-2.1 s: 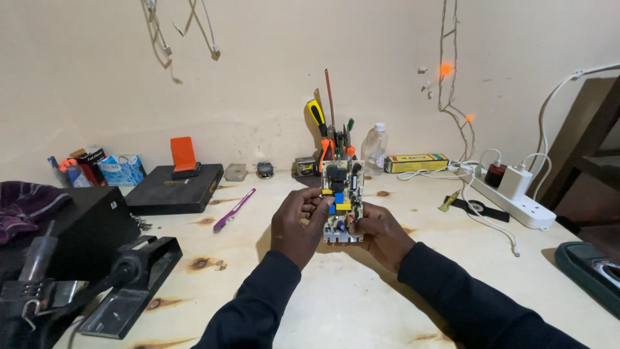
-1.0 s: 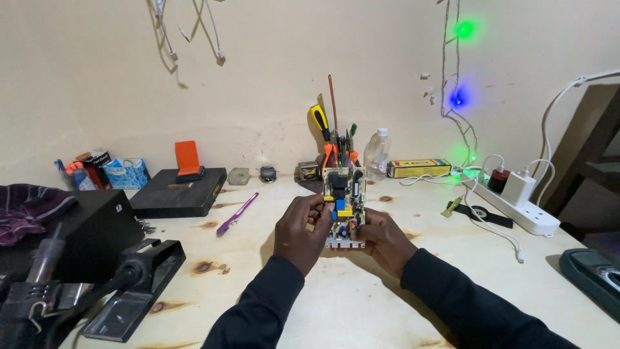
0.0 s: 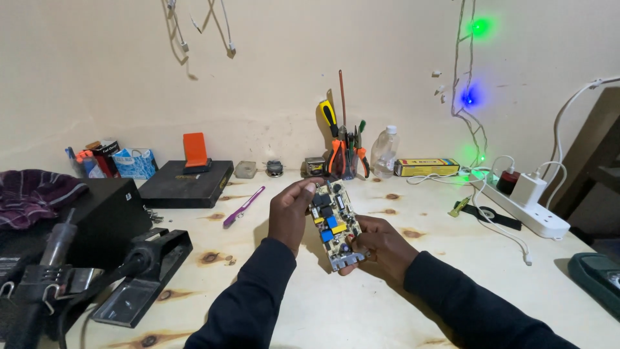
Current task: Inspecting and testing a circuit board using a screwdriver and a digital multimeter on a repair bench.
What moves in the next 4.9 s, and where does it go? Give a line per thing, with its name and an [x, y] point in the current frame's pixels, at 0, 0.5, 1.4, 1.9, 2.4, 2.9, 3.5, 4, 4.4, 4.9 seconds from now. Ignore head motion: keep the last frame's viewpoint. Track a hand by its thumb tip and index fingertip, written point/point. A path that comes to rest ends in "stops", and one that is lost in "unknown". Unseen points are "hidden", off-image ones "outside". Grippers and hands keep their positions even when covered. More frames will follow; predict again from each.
circuit board: [336, 225] [336, 225] [334, 231] [329, 228] [333, 225] [333, 227] [331, 228] [403, 241] [390, 248] [339, 251]
digital multimeter: [601, 283] [601, 283] [601, 283] [601, 283] [601, 283] [601, 283] [601, 283] [601, 283] [601, 283] [616, 286]
left hand: [312, 186]/[324, 177] [312, 187]/[324, 178] [337, 198]/[328, 181] [330, 197]/[323, 176] [323, 192]/[319, 171] [329, 196]/[326, 179] [330, 195]/[327, 180] [394, 202]/[392, 196] [368, 211]/[367, 207] [323, 212]/[327, 209]
right hand: [352, 248]/[330, 227] [358, 244]/[337, 226] [355, 248]/[337, 234] [346, 247]/[326, 232] [349, 246]/[333, 231] [350, 245]/[344, 239] [348, 244]/[343, 237] [421, 239]/[415, 232] [468, 214]/[477, 210] [581, 266]/[592, 236]

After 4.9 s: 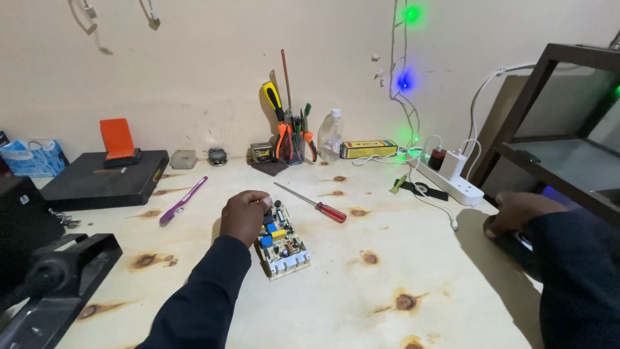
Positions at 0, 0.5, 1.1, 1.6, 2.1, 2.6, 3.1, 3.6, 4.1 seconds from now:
circuit board: [281, 241] [277, 243] [277, 247] [274, 254] [274, 254] [268, 244] [256, 246] [289, 227] [289, 227]
digital multimeter: [513, 245] [463, 218] [309, 179] [295, 194] [164, 156] [136, 148] [159, 156] [199, 167] [233, 175]
red-handled screwdriver: [317, 206] [317, 206] [317, 206] [317, 206] [317, 206] [317, 206] [317, 206] [302, 200] [328, 192]
red test probe with lead: hidden hidden [372, 259] [342, 244] [371, 292] [272, 231] [303, 326] stops
black test probe with lead: hidden hidden hidden hidden [285, 205] [227, 278] [225, 282] [243, 275] [250, 287]
left hand: [266, 201]/[270, 197] [260, 201]/[270, 202] [258, 205]/[263, 209] [302, 212]/[288, 188] [184, 156]/[182, 158] [163, 163]/[129, 170] [176, 162]/[154, 158] [200, 170]/[197, 170] [231, 175]/[229, 175]
right hand: [490, 231]/[497, 204] [440, 206]/[449, 181] [306, 162]/[327, 140] [284, 187]/[310, 155] [304, 236]/[299, 227] [296, 243]/[289, 231] [281, 276]/[272, 247] [314, 209]/[310, 204] [339, 210]/[341, 203]

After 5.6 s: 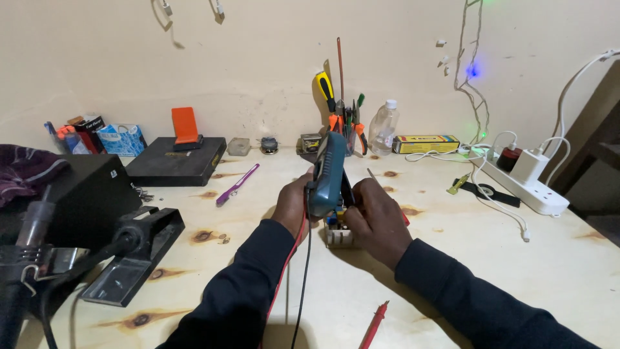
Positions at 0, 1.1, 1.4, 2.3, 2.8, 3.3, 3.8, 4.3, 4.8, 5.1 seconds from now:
digital multimeter: [327, 175] [248, 150] [264, 167] [281, 185] [273, 184] stops
red test probe with lead: [374, 326] [376, 327] [399, 307] [430, 170] [392, 218] [386, 196] [361, 231] [368, 214] stops
black test probe with lead: [305, 276] [300, 316] [333, 286] [405, 249] [396, 257] [351, 266] [341, 214] [339, 181] [326, 196] [250, 157]
left hand: [313, 177]/[313, 171] [243, 154]/[237, 157] [257, 158]/[251, 165] [270, 170]/[266, 170] [318, 167]/[314, 150] [363, 215]/[376, 185] [350, 196]/[360, 184] [327, 172]/[328, 159] [355, 188]/[358, 167] [272, 148]/[274, 139]
right hand: [352, 209]/[356, 200] [294, 307]/[293, 296] [331, 225]/[322, 224] [429, 138]/[429, 142] [370, 180]/[368, 176] [337, 246]/[325, 230] [338, 208]/[332, 186] [344, 198]/[347, 172] [349, 198]/[346, 188] [360, 199]/[355, 195]

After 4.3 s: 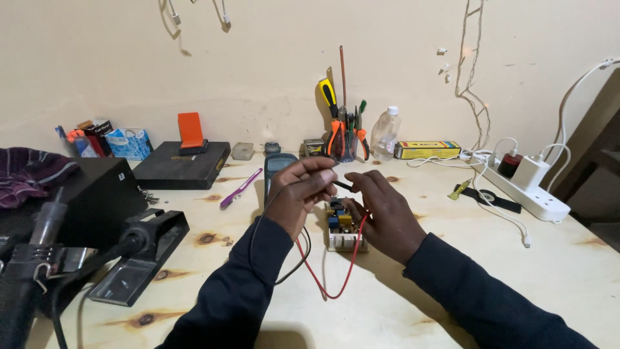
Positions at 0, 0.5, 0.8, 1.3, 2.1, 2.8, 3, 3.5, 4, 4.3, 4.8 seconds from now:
digital multimeter: [275, 170] [275, 170] [275, 170] [275, 170] [276, 190] [280, 188] stops
black test probe with lead: [339, 184] [326, 198] [253, 159] [247, 181] [271, 190] [276, 180] [272, 176] [273, 176] [274, 187] [269, 182] [270, 180]
left hand: [327, 175]/[329, 162] [355, 191]/[357, 170] [275, 151]/[277, 142] [252, 157]/[265, 162] [283, 174]/[276, 194] [277, 179]/[276, 197] [276, 179]/[275, 193] [282, 186]/[283, 181] [273, 188]/[288, 177] [277, 176]/[267, 178] [282, 183]/[278, 196]
right hand: [344, 200]/[347, 175] [349, 201]/[346, 191] [360, 202]/[355, 197] [366, 194]/[363, 188] [367, 190]/[365, 188] [365, 194]/[364, 192] stops

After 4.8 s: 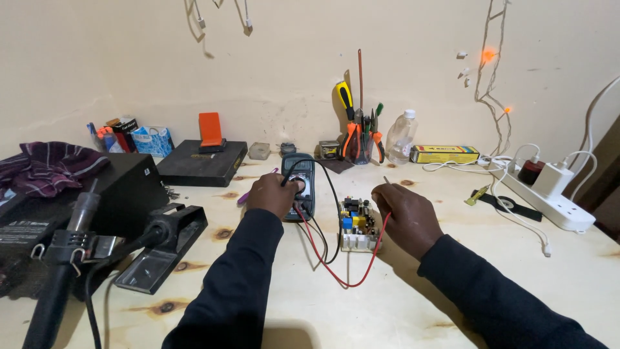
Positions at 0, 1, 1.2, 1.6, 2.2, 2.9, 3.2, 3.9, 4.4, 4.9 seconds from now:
circuit board: [358, 225] [358, 225] [358, 225] [358, 225] [358, 225] [360, 225] [356, 216] [348, 202] [351, 204] [355, 196]
red test probe with lead: [388, 216] [389, 216] [392, 214] [395, 211] [390, 196] [369, 203] [381, 202] [394, 193] [386, 202] [391, 197]
black test probe with lead: [286, 179] [287, 180] [267, 170] [297, 184] [343, 200] [321, 216] [314, 226] [317, 241] [317, 239] [317, 235]
left hand: [298, 182]/[293, 195] [295, 179]/[293, 192] [275, 149]/[294, 173] [329, 166]/[338, 187] [333, 201]/[347, 189] [338, 210]/[347, 202] [339, 203]/[343, 200] [349, 188]/[348, 186] [343, 191]/[343, 190] [347, 188]/[344, 176]
right hand: [377, 198]/[376, 195] [377, 198]/[376, 196] [373, 187]/[375, 191] [370, 186]/[380, 200] [376, 198]/[366, 178] [351, 252]/[357, 211] [353, 228]/[362, 204] [368, 184]/[370, 192] [357, 218]/[358, 200] [360, 213]/[367, 196]

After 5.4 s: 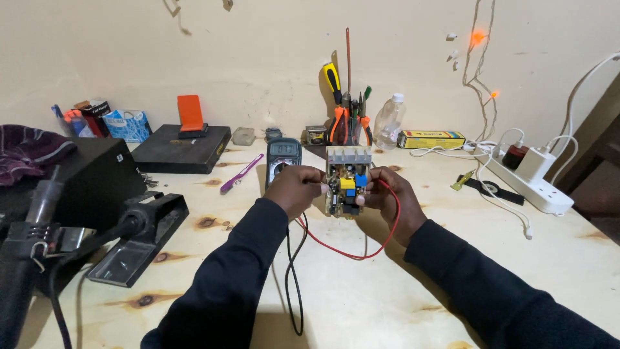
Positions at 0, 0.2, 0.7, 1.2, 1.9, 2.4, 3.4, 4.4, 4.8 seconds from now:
circuit board: [347, 181] [347, 183] [346, 185] [345, 199] [351, 202] [358, 198] [347, 195] [349, 196] [351, 200]
red test probe with lead: [382, 182] [380, 184] [377, 184] [379, 166] [396, 151] [398, 169] [356, 182] [364, 179] [367, 168]
black test probe with lead: [302, 213] [302, 213] [302, 206] [302, 217] [317, 195] [325, 188] [324, 187] [332, 189] [329, 183]
left hand: [323, 188]/[325, 186] [322, 184]/[328, 177] [316, 164]/[321, 200] [335, 186]/[328, 177] [337, 192]/[341, 148] [342, 186]/[346, 148] [343, 181]/[346, 150] [323, 192]/[345, 152] [337, 182]/[346, 154]
right hand: [351, 199]/[360, 181] [349, 200]/[359, 183] [347, 205]/[356, 187] [369, 191]/[364, 180] [362, 179]/[371, 152] [364, 177]/[374, 157] [348, 210]/[342, 191] [352, 198]/[342, 194] [362, 189]/[346, 174]

